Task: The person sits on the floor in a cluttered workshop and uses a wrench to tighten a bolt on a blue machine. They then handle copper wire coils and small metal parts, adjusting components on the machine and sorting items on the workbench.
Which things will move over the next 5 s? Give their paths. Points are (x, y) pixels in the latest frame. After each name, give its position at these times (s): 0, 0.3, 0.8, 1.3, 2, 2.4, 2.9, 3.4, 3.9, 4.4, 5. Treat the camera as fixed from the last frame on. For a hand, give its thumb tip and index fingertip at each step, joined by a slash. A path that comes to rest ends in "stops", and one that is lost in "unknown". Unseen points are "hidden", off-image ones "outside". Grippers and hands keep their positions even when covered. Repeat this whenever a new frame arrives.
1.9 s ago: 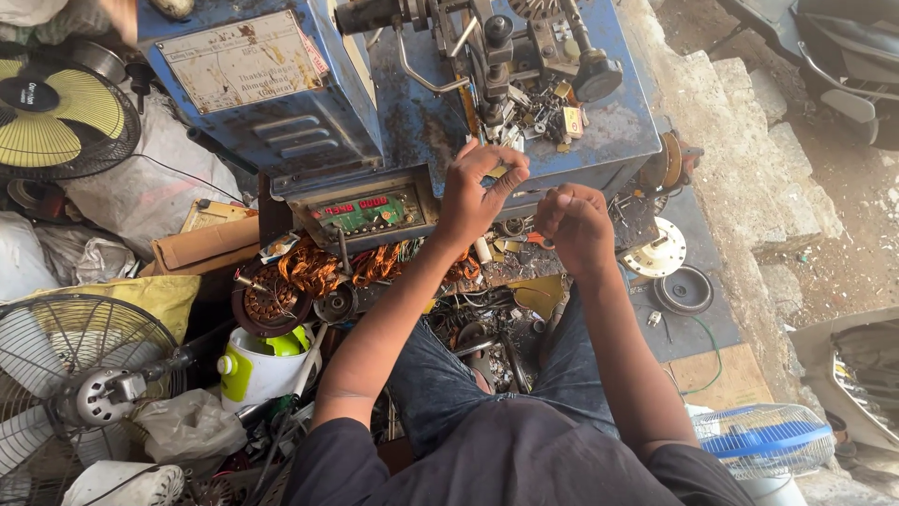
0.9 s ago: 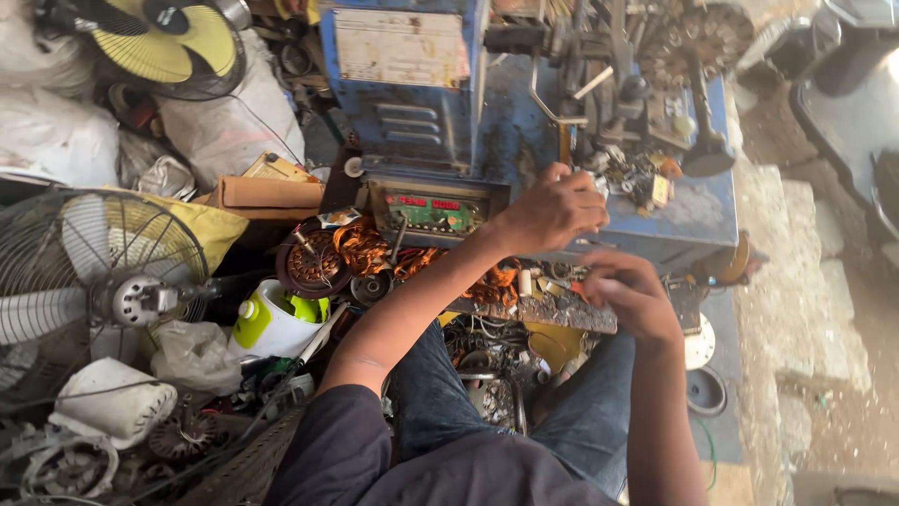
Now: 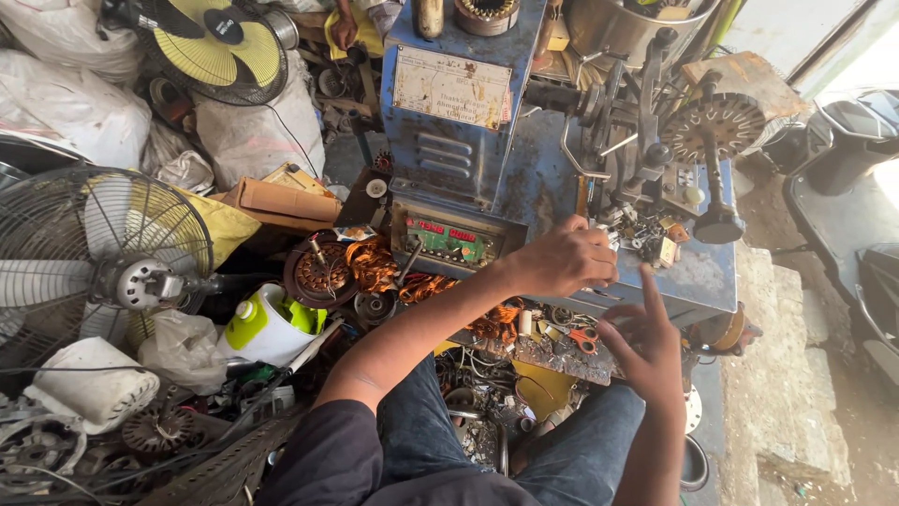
left hand: (609, 288)/(612, 282) (609, 289)/(612, 284) (609, 286)/(610, 281) (619, 287)/(621, 276) (616, 281)/(613, 274) (611, 274)/(604, 269) (610, 276)/(602, 270) (613, 276)/(601, 269) (616, 275)/(603, 271) (617, 276)/(603, 271) (581, 188)/(570, 193)
right hand: (592, 332)/(620, 292) (583, 332)/(608, 281) (613, 321)/(632, 271) (609, 342)/(601, 311) (613, 319)/(657, 271) (599, 320)/(607, 303) (601, 334)/(628, 277) (596, 345)/(598, 296) (600, 292)/(614, 304) (619, 306)/(628, 310) (625, 199)/(641, 161)

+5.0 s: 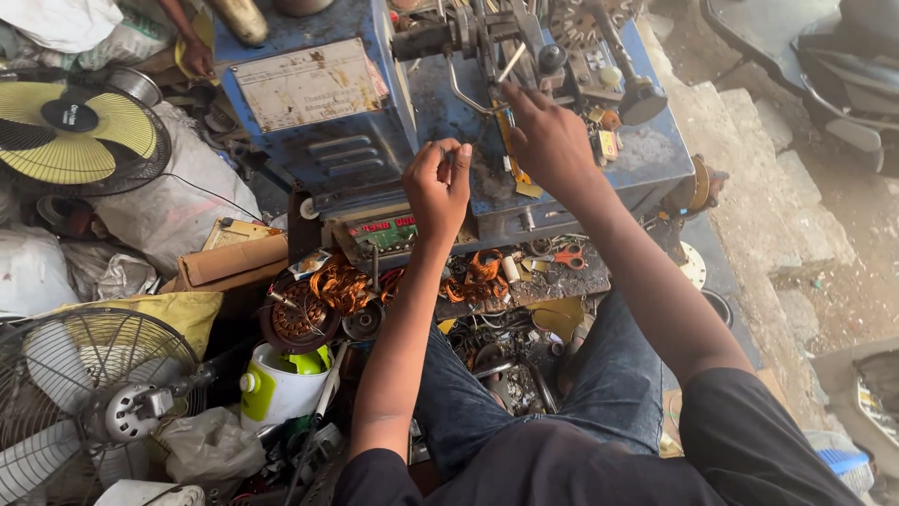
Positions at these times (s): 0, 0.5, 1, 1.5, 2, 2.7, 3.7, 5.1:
thin copper wire strand: hidden hidden hidden hidden (481, 79) (489, 59) (489, 66) hidden
left hand: (467, 144)/(461, 153) (453, 137)/(449, 143) (437, 108)/(434, 111) (439, 73)/(440, 68) (455, 72)/(450, 81) (479, 81)/(470, 92) (478, 73)/(474, 83) (511, 66)/(472, 24)
right hand: (514, 131)/(508, 88) (505, 132)/(500, 101) (528, 99)/(517, 90) (516, 95)/(516, 92) (521, 89)/(500, 80) (506, 67)/(504, 44) (504, 67)/(503, 42) (540, 24)/(542, 14)

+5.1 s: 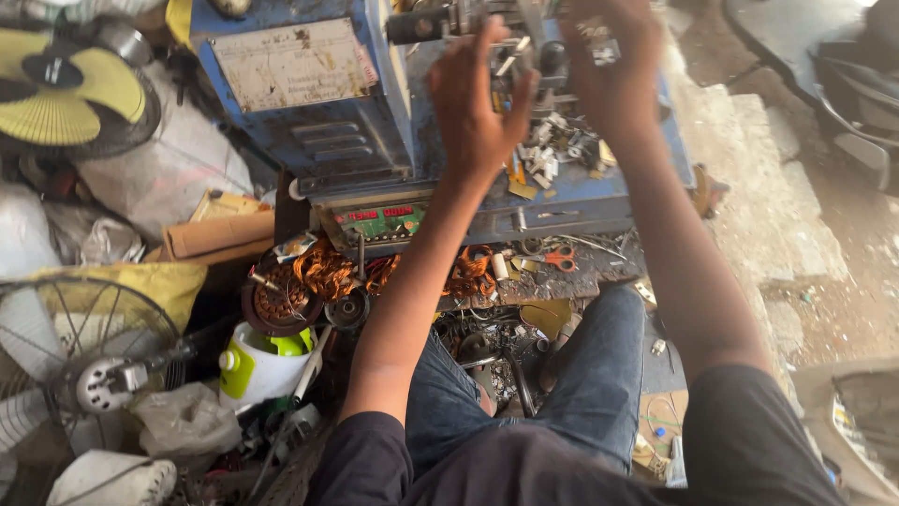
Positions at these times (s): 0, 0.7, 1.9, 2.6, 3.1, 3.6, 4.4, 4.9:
thin copper wire strand: hidden hidden hidden outside outside (511, 76) hidden hidden
left hand: (536, 75)/(499, 25) (537, 11)/outside (476, 85)/(453, 91) outside (491, 21)/(494, 29) (512, 94)/(505, 102) (513, 76)/(509, 75) (532, 64)/(529, 59)
right hand: (574, 31)/(578, 21) outside outside outside outside (524, 44)/(517, 42) (674, 87)/(668, 95) (624, 129)/(618, 138)

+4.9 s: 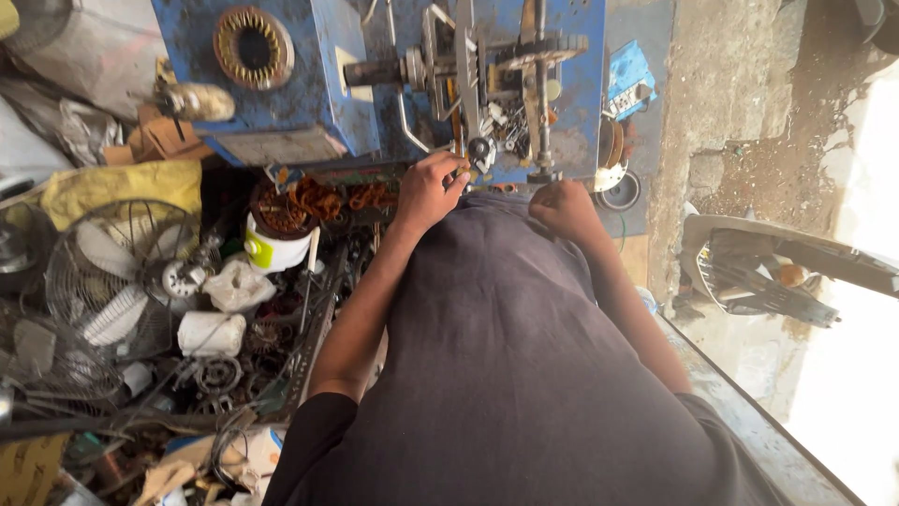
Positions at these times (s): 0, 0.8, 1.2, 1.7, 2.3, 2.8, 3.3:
blue metal cabinet door: hidden hidden (514, 202) (514, 202) (514, 202) (526, 216) (604, 213)
left hand: (467, 173)/(467, 163) (464, 257)/(463, 252) (474, 254)/(475, 248) (463, 242)/(465, 241) (451, 234)/(453, 233) (474, 255)/(474, 251) (531, 300)/(531, 292)
right hand: (537, 210)/(534, 207) (522, 218)/(521, 217) (499, 243)/(502, 241) (490, 260)/(491, 255) (480, 224)/(492, 211) (496, 242)/(503, 240) (641, 263)/(640, 247)

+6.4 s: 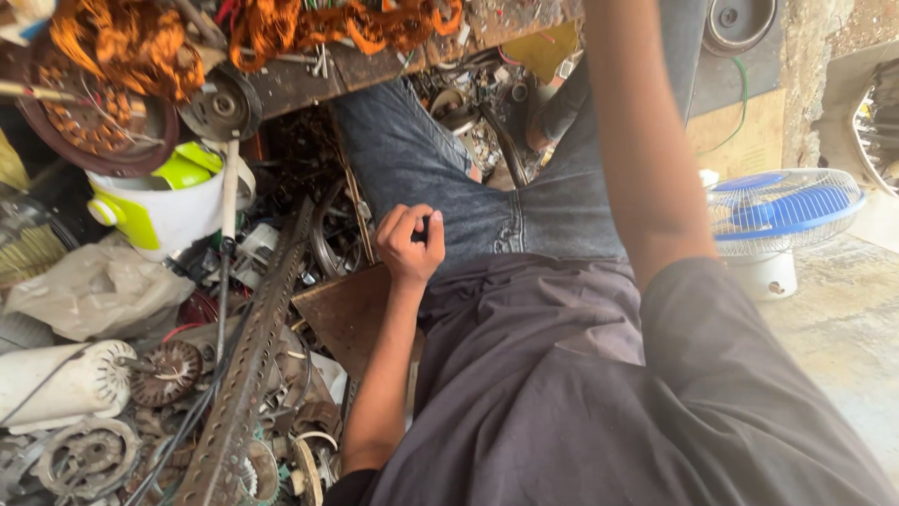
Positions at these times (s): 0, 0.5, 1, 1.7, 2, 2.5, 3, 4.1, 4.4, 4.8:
silver open-ended wrench: hidden (558, 25) (494, 99) outside outside hidden hidden hidden hidden hidden
left hand: (433, 211)/(430, 215) (466, 157)/(462, 133) (477, 90)/(466, 64) outside unknown

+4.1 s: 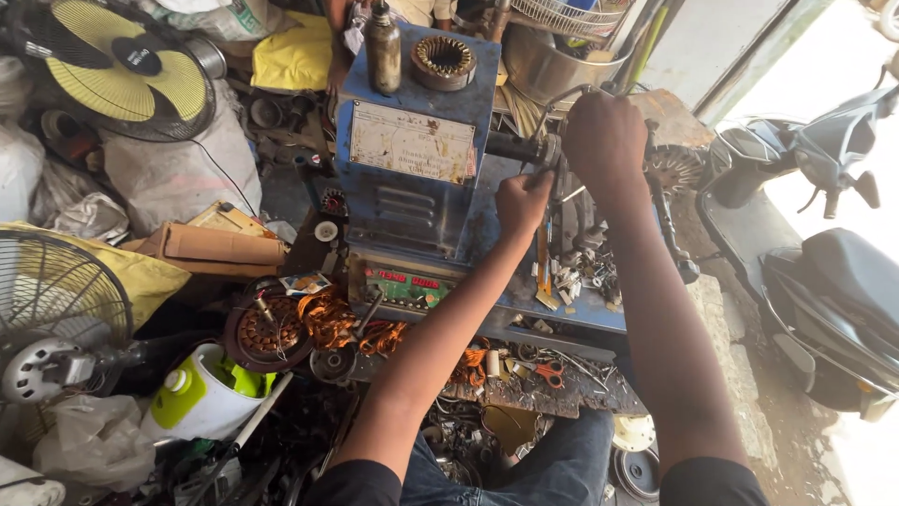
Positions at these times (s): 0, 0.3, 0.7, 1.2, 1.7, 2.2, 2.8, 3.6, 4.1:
silver open-ended wrench: (537, 177) (543, 120) (550, 112) (556, 105) (552, 103) (549, 101) (710, 342) (675, 322) (675, 322)
blue metal cabinet door: (704, 415) (704, 415) (704, 415) (704, 415) (704, 415) (704, 415) (704, 415) (677, 401) (664, 405)
bent metal winding arm: (559, 98) (575, 75) (546, 200) (540, 173) (540, 173) (530, 182) (520, 190) (530, 201) (534, 214)
left hand: (549, 174)/(545, 189) (549, 155)/(547, 139) (543, 131)/(553, 106) (544, 116)/(542, 115) (544, 119)/(536, 116) (538, 129)/(532, 119) (527, 130)/(518, 126) (575, 122)/(571, 127) (590, 114)/(587, 112)
right hand: (578, 119)/(581, 127) (585, 111)/(588, 119) (576, 111)/(582, 118) (571, 82)/(572, 75) (550, 94)/(549, 89) (587, 130)/(595, 125) (747, 344)/(742, 335) (702, 400)/(702, 400) (681, 403)/(673, 408)

